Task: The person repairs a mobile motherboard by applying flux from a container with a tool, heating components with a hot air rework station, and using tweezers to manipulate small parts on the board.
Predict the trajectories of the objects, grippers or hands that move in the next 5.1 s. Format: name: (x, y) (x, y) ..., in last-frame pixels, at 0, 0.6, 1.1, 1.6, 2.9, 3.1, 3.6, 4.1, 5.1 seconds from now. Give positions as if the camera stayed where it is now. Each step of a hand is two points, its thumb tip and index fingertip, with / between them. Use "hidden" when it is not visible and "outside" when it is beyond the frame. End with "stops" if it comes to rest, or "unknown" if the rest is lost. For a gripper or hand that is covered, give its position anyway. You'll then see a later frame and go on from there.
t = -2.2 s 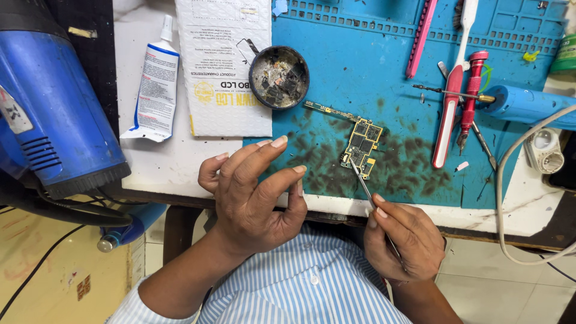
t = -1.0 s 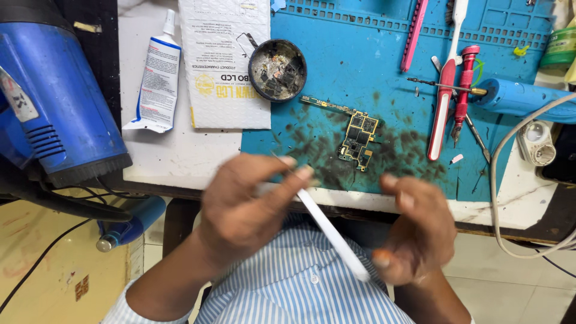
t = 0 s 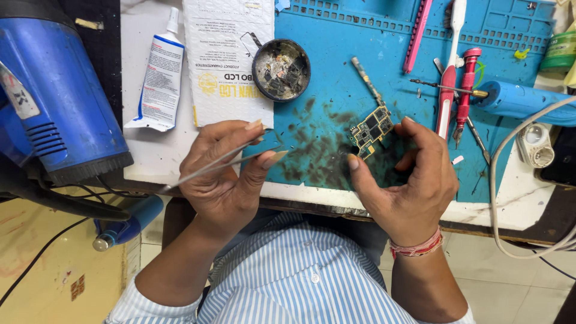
metal tweezers: (220, 165) (302, 104) (308, 99) (307, 101) (300, 110) (280, 137) (289, 152) (292, 163) (304, 175)
phone motherboard: (372, 129) (365, 134) stops
left hand: (271, 157)/(256, 130) (335, 109)/(338, 88) (336, 101)/(339, 84) (336, 103)/(338, 88) (334, 107)/(338, 91) (321, 127)/(324, 110) (322, 145)/(323, 128) (325, 151)/(324, 136) (337, 153)/(335, 138)
right hand: (354, 157)/(404, 121) (356, 157)/(405, 125) (358, 157)/(403, 125) (358, 158)/(400, 128) (361, 159)/(398, 133) (415, 192)/(446, 179) (530, 202)/(546, 208) (567, 227)/outside (391, 181)/(406, 180)

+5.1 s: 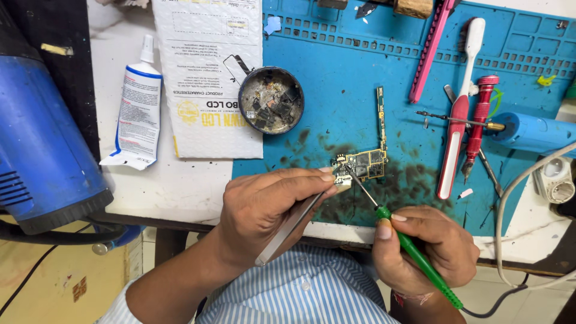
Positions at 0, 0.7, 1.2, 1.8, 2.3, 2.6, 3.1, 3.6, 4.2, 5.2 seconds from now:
green-handled soldering iron: (407, 245) (405, 241) (405, 242) (405, 242) (419, 234) (424, 241) (416, 240) (414, 240) stops
right hand: (390, 216)/(407, 217) (385, 213)/(403, 215) (384, 213)/(401, 214) (384, 213)/(402, 215) (399, 216)/(417, 211) (407, 216)/(421, 209) (394, 213)/(407, 209) (392, 213)/(405, 209) stops

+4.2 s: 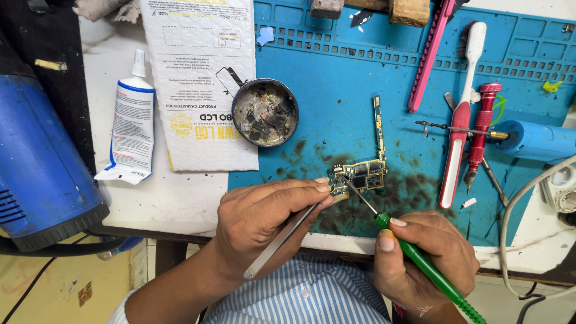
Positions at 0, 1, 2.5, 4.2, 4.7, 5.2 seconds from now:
metal tweezers: (287, 232) (287, 231) (286, 228) (275, 204) (278, 207) (279, 211)
left hand: (328, 202)/(323, 189) (328, 201)/(323, 189) (326, 199)/(323, 185) (319, 202)/(314, 186) (322, 205)/(317, 187) (318, 208)/(316, 189)

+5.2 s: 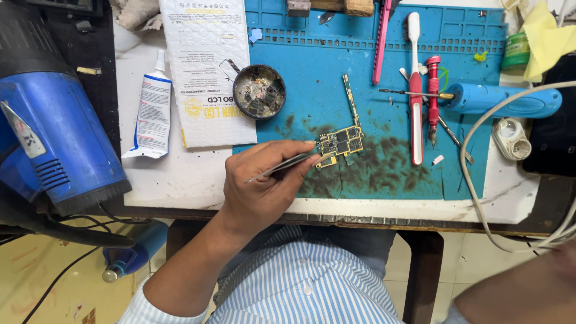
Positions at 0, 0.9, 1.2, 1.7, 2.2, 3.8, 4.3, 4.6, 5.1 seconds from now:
metal tweezers: (283, 166) (284, 165) (287, 168) (283, 167) (318, 214) (408, 171) (420, 167) (402, 180) (279, 239)
left hand: (313, 160)/(309, 143) (313, 154)/(309, 137) (315, 156)/(311, 139) (316, 159)/(306, 140) (337, 198)/(330, 175) (14, 187)/(15, 178) (16, 196)/(42, 185) outside/(12, 189) (245, 271)/(230, 259)
right hand: (561, 195)/(574, 187) (348, 166)/(329, 138) (348, 167)/(329, 137) (349, 167)/(331, 138) (333, 192)/(345, 176) (380, 147)/(404, 137) (398, 149)/(404, 130) (383, 161)/(382, 154) (267, 238)/(251, 241)

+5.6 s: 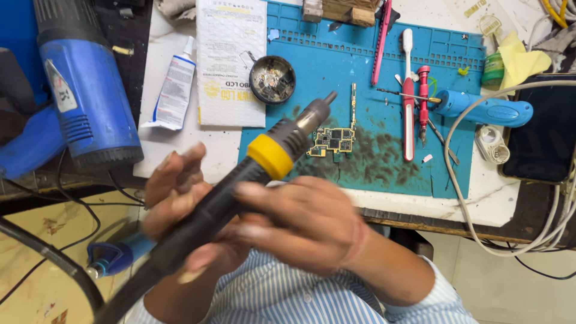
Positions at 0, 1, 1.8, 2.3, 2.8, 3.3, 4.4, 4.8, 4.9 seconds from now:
metal tweezers: (324, 182) (418, 124) (397, 136) (394, 137) (394, 137) (394, 138) (392, 139) (397, 140) (398, 141)
black and yellow hot air handpiece: (248, 178) (295, 53) (289, 47) (291, 62) (293, 67) (301, 59) (272, 32) (281, 42) (286, 43)
left hand: (186, 236)/(169, 177) outside/(293, 14) outside outside (318, 9)/outside outside/(316, 1) (334, 70)/(341, 87) (369, 101)/(375, 109) (344, 94)/(338, 102)
right hand: (272, 229)/(262, 198) (386, 126)/(404, 85) (364, 134)/(369, 123) (360, 134)/(366, 123) (360, 134)/(365, 123) (360, 136)/(363, 126) stops

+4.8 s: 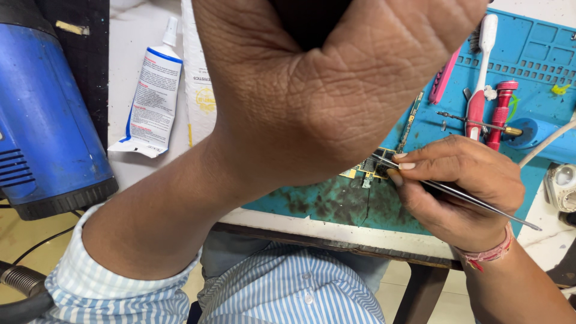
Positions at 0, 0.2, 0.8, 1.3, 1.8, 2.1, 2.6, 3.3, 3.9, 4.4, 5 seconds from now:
black and yellow hot air handpiece: (311, 20) (316, 21) (320, 23) stops
left hand: (423, 127)/(424, 130) (388, 108)/(375, 109) (423, 127)/(407, 126) (424, 127)/(407, 124) (410, 114)/(388, 109) (405, 123)/(386, 131) (404, 114)/(392, 118) (400, 113)/(381, 110) (397, 111)/(379, 115) (410, 125)/(390, 126) (407, 115)/(387, 113)

